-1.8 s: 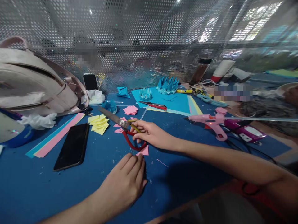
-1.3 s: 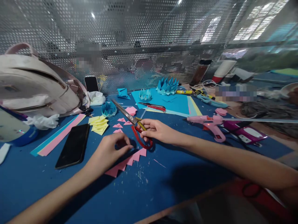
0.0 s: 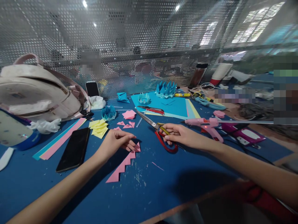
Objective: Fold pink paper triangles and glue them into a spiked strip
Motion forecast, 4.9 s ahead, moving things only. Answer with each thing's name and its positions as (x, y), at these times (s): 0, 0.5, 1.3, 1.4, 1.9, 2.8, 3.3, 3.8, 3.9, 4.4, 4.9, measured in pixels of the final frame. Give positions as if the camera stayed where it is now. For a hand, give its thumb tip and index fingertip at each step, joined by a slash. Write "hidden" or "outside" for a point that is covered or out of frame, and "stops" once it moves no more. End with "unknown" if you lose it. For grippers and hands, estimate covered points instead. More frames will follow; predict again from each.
scissors with red and yellow handles: (157, 127) (141, 135) (146, 140) (149, 141) stops
pink spiked paper strip: (124, 164) (122, 166) (123, 167) (123, 167) (123, 167) (123, 166) (125, 166) (127, 159) stops
left hand: (136, 136)/(138, 139) (139, 140)/(142, 137) (139, 140)/(138, 144) (139, 140)/(138, 144) (140, 142)/(139, 146) (138, 141)/(137, 143) (135, 139)/(137, 141) (132, 139)/(134, 137) (134, 142)/(134, 140) (135, 147)/(134, 150) (136, 146)/(133, 149)
right hand: (162, 137)/(157, 132) (152, 141)/(143, 131) (156, 139)/(151, 133) (151, 139)/(144, 129) (153, 126)/(153, 131) (158, 120)/(150, 122) (133, 144)/(133, 147) (135, 136)/(134, 138) (135, 136)/(134, 138) (133, 136)/(133, 137) (134, 139)/(134, 141)

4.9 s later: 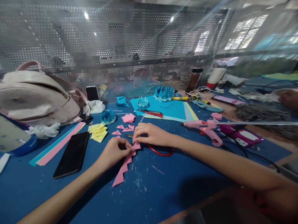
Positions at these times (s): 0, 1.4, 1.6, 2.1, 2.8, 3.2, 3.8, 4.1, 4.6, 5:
pink spiked paper strip: (126, 164) (124, 161) (125, 159) (126, 160) (125, 159) (125, 158) stops
left hand: (135, 149)/(133, 152) (133, 148)/(132, 151) (134, 147)/(135, 139) (134, 140)/(133, 143) (127, 136)/(128, 142) (128, 145)/(123, 152) (131, 144)/(132, 148) (129, 135)/(132, 144) (130, 143)/(131, 148) (128, 133)/(129, 142)
right hand: (134, 142)/(134, 144) (138, 132)/(139, 135) (135, 136)/(138, 138) (133, 138)/(128, 139) (133, 150)/(133, 147) stops

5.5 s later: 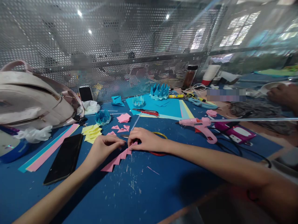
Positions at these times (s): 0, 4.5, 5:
pink spiked paper strip: (118, 158) (131, 153) (130, 151)
left hand: (123, 143)/(125, 143) (127, 167)/(133, 153) (129, 151)/(126, 155)

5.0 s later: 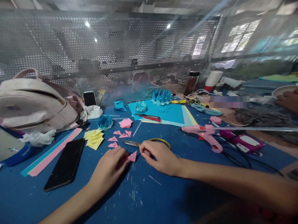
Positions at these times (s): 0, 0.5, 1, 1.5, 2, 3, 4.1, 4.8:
pink spiked paper strip: (130, 157) (126, 158) (129, 153) (125, 154) (122, 149) (121, 155) (121, 161) (124, 158)
left hand: (129, 157)/(127, 162) (119, 160)/(128, 161) (128, 161)/(130, 150) (128, 156)/(127, 146) (129, 148)/(128, 153) (134, 156)/(132, 160) (139, 165)/(138, 168) (139, 162)/(137, 166)
right hand: (144, 152)/(143, 154) (139, 156)/(139, 165) (139, 154)/(140, 155) (141, 154)/(143, 155) (141, 153)/(145, 155) (139, 162)/(145, 165) (139, 173)/(145, 171) (137, 165)/(141, 171)

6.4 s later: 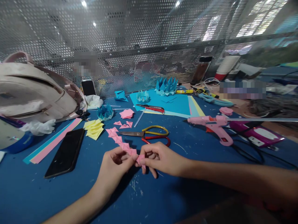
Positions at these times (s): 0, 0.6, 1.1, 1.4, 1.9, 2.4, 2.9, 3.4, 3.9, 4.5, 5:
pink spiked paper strip: (125, 147) (121, 152) (115, 151) (116, 152) (117, 157) (113, 156) (113, 156) (108, 152) (107, 149) (109, 154) (110, 153)
pink hot glue gun: (213, 124) (213, 124) (213, 124) (213, 124) (213, 124) (213, 124) (213, 124) (206, 120) (159, 131) (159, 134) (158, 133)
left hand: (140, 155)/(133, 162) (141, 157)/(135, 162) (135, 151)/(133, 153) (134, 152)/(130, 156) (134, 154)/(133, 156) (128, 152)/(129, 154) (127, 153)/(128, 154) (124, 148)/(122, 150) (123, 145)/(121, 148) (123, 153)/(123, 152) (123, 153)/(123, 152)
right hand: (137, 161)/(143, 165) (139, 164)/(145, 166) (144, 154)/(143, 153) (143, 154)/(139, 149) (144, 151)/(143, 150) (151, 160)/(142, 155) (255, 151)/(250, 148) (202, 127)/(201, 133) (162, 138)/(169, 147) stops

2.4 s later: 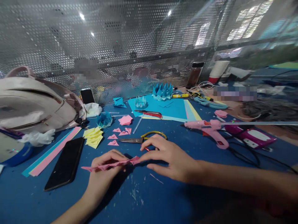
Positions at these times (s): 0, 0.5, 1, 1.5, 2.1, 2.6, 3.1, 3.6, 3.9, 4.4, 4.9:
pink spiked paper strip: (112, 165) (112, 165) (107, 161) (106, 159) (108, 163) stops
pink hot glue gun: (209, 128) (209, 128) (200, 125) (156, 138) (156, 141) (156, 140) (157, 139) (157, 139) stops
left hand: (127, 160)/(127, 162) (126, 161)/(127, 162) (123, 156)/(121, 158) (121, 154)/(120, 157) (122, 161)/(122, 160) (122, 162)/(122, 161) (122, 161)/(122, 161) (121, 161)/(121, 159) (121, 160)/(121, 160) (120, 158)/(120, 158) (122, 156)/(120, 159)
right hand: (150, 168)/(140, 163) (247, 154)/(243, 151) (196, 133)/(197, 138) (159, 145)/(167, 154) (162, 143)/(168, 157) (160, 143)/(168, 156) (161, 143)/(170, 155) (162, 143)/(172, 155) (162, 142)/(174, 153) (162, 145)/(168, 154) (163, 143)/(166, 154)

